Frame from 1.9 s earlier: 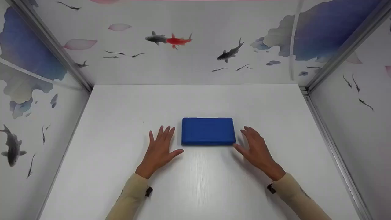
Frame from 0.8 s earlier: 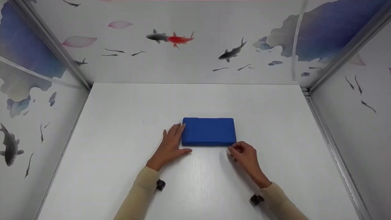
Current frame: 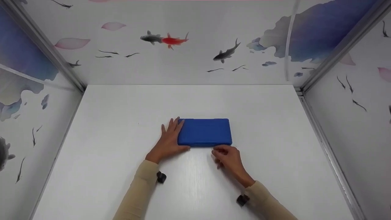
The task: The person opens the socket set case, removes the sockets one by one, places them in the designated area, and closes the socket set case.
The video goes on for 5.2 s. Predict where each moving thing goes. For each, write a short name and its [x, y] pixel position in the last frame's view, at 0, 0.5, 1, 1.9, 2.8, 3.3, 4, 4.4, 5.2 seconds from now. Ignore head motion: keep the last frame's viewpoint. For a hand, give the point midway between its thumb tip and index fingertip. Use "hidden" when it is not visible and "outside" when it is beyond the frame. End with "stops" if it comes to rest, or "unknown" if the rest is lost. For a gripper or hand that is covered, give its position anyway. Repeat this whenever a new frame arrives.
right hand: [215, 151] [211, 149] [209, 145] [209, 146] [212, 146] [212, 144] [219, 144] [235, 133] [238, 127]

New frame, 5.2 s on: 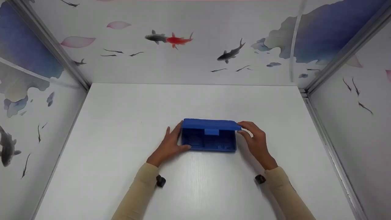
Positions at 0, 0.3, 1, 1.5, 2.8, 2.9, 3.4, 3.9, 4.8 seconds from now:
blue plastic socket set case: [210, 134] [210, 134] [210, 130] [210, 127] [209, 125] [209, 126] [209, 128] [208, 131] [209, 131]
right hand: [241, 128] [242, 123] [241, 114] [239, 110] [235, 106] [234, 107] [233, 111] stops

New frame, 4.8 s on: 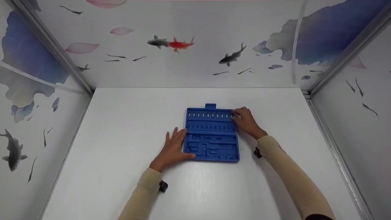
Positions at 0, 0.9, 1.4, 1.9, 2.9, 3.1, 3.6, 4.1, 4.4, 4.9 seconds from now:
small metal bit socket: [232, 116] [232, 117] [232, 117] [231, 116] [235, 113] [238, 117] [244, 127] [243, 124] stops
right hand: [234, 115] [234, 116] [234, 116] [235, 115] [236, 112] [239, 117] [246, 128] stops

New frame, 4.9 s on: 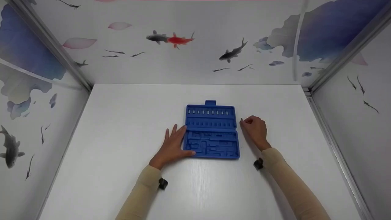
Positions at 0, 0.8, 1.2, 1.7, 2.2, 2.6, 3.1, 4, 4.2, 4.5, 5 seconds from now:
small metal bit socket: [227, 112] [227, 112] [227, 112] [227, 112] [227, 112] [227, 112] [228, 110] [249, 120] stops
right hand: [245, 123] [236, 115] [231, 114] [230, 113] [229, 112] [230, 113] [230, 110] [251, 122] stops

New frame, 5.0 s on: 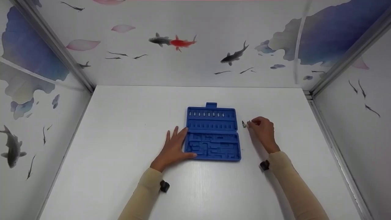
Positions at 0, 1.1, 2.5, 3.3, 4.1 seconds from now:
small metal bit socket: [223, 115] [223, 115] [223, 114] [226, 110] [251, 123]
right hand: [252, 123] [229, 118] [227, 115] [228, 111] [252, 122]

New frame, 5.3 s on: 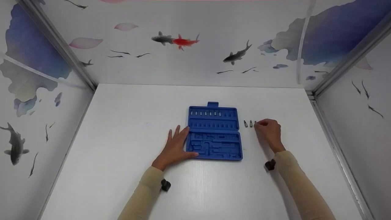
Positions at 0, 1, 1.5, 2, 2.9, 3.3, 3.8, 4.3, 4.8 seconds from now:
small metal bit socket: [220, 114] [220, 114] [220, 114] [220, 114] [220, 114] [220, 114] [220, 113] [220, 114] [230, 115]
right hand: [258, 125] [238, 117] [225, 115] [222, 114] [223, 114] [223, 114] [222, 113] [223, 114] [232, 116]

